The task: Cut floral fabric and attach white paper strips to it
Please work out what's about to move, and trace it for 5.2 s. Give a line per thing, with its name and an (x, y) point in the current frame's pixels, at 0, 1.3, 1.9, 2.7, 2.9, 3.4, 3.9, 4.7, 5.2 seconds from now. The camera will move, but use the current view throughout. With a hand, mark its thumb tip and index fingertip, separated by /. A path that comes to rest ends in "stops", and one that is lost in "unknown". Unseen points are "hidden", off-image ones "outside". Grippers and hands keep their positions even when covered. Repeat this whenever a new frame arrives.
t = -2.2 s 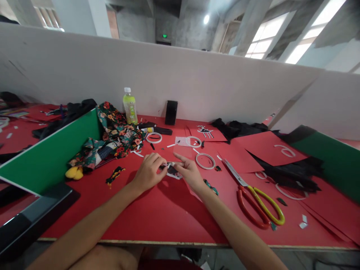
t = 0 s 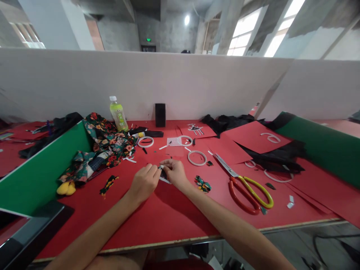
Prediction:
small floral fabric piece edged with white paper strips: (164, 175) (165, 176) (164, 176) (162, 175) (170, 166) (161, 171) (160, 173) (160, 172) (158, 176)
left hand: (159, 170)/(158, 177) (156, 167)/(158, 168) (159, 173)/(161, 173) (157, 179)/(163, 177) (159, 176)/(165, 176) (155, 162)/(154, 163) (155, 162)/(153, 164) (153, 165)/(156, 163) (150, 163)/(152, 161)
right hand: (163, 167)/(159, 165) (161, 167)/(159, 172) (162, 169)/(161, 175) (163, 166)/(165, 173) (169, 159)/(168, 165) (161, 163)/(160, 164) (161, 164)/(157, 166) (160, 168)/(159, 166) (161, 168)/(159, 164)

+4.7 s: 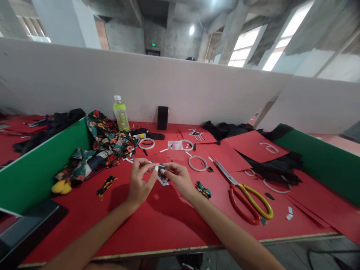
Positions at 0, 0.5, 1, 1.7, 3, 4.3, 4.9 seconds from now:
small floral fabric piece edged with white paper strips: (162, 175) (159, 180) (158, 183) (159, 181) (161, 178) (160, 175) (161, 175)
left hand: (155, 168)/(158, 166) (153, 165)/(154, 164) (149, 161)/(149, 157) (149, 162)/(151, 162) (156, 168)/(156, 168) (156, 170)/(160, 167) (158, 170)/(160, 166)
right hand: (162, 171)/(161, 169) (163, 171)/(160, 167) (161, 175)/(163, 176) (160, 175)/(162, 174) (163, 176)/(163, 159) (164, 170)/(164, 154) (166, 172)/(165, 156)

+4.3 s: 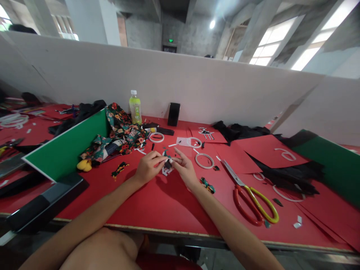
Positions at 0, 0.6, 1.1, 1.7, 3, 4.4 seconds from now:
small floral fabric piece edged with white paper strips: (167, 166) (168, 166) (168, 167) (169, 166) (168, 174) (174, 171)
left hand: (165, 160)/(168, 159) (166, 161)/(169, 157) (165, 161)/(169, 157) (167, 162)/(171, 159) (165, 157)/(162, 144) (163, 153)/(161, 146)

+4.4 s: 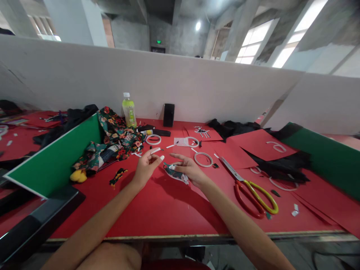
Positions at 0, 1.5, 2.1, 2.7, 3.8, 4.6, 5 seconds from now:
small floral fabric piece edged with white paper strips: (175, 173) (175, 172) (174, 175) (172, 178) (170, 179) stops
left hand: (163, 156)/(160, 149) (166, 163)/(163, 163) (164, 160)/(163, 158) (167, 164)/(163, 162) (166, 164)/(166, 161) (166, 162)/(164, 158) (168, 165)/(166, 160)
right hand: (173, 168)/(170, 154) (176, 169)/(170, 160) (175, 173)/(170, 162) (174, 174)/(168, 162) (169, 174)/(166, 160) (170, 174)/(169, 159) (170, 170)/(171, 157)

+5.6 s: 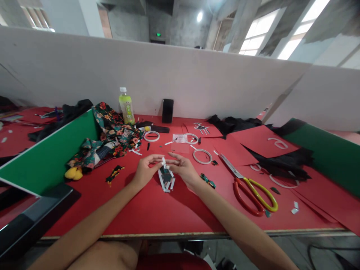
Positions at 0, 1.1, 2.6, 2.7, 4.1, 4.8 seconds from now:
left hand: (164, 162)/(163, 157) (162, 160)/(164, 155) (156, 155)/(157, 155) (155, 154)/(156, 154) (162, 160)/(161, 157) (161, 159)/(162, 159)
right hand: (168, 168)/(168, 153) (170, 162)/(180, 140) (164, 166)/(163, 164) (164, 165)/(164, 162) (166, 164)/(163, 163) (165, 163)/(165, 166)

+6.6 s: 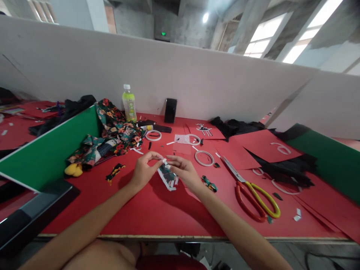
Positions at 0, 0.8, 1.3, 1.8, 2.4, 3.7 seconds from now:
small floral fabric piece edged with white paper strips: (168, 175) (169, 174) (170, 175) (170, 176) (169, 177) (175, 178)
left hand: (163, 160)/(161, 159) (164, 159)/(164, 160) (164, 160)/(164, 162) (164, 161)/(165, 163) (166, 162)/(166, 164) (165, 165)/(167, 167)
right hand: (168, 168)/(166, 158) (168, 167)/(170, 157) (168, 168)/(171, 157) (169, 170)/(169, 166) (168, 172)/(168, 171) (170, 165)/(174, 174)

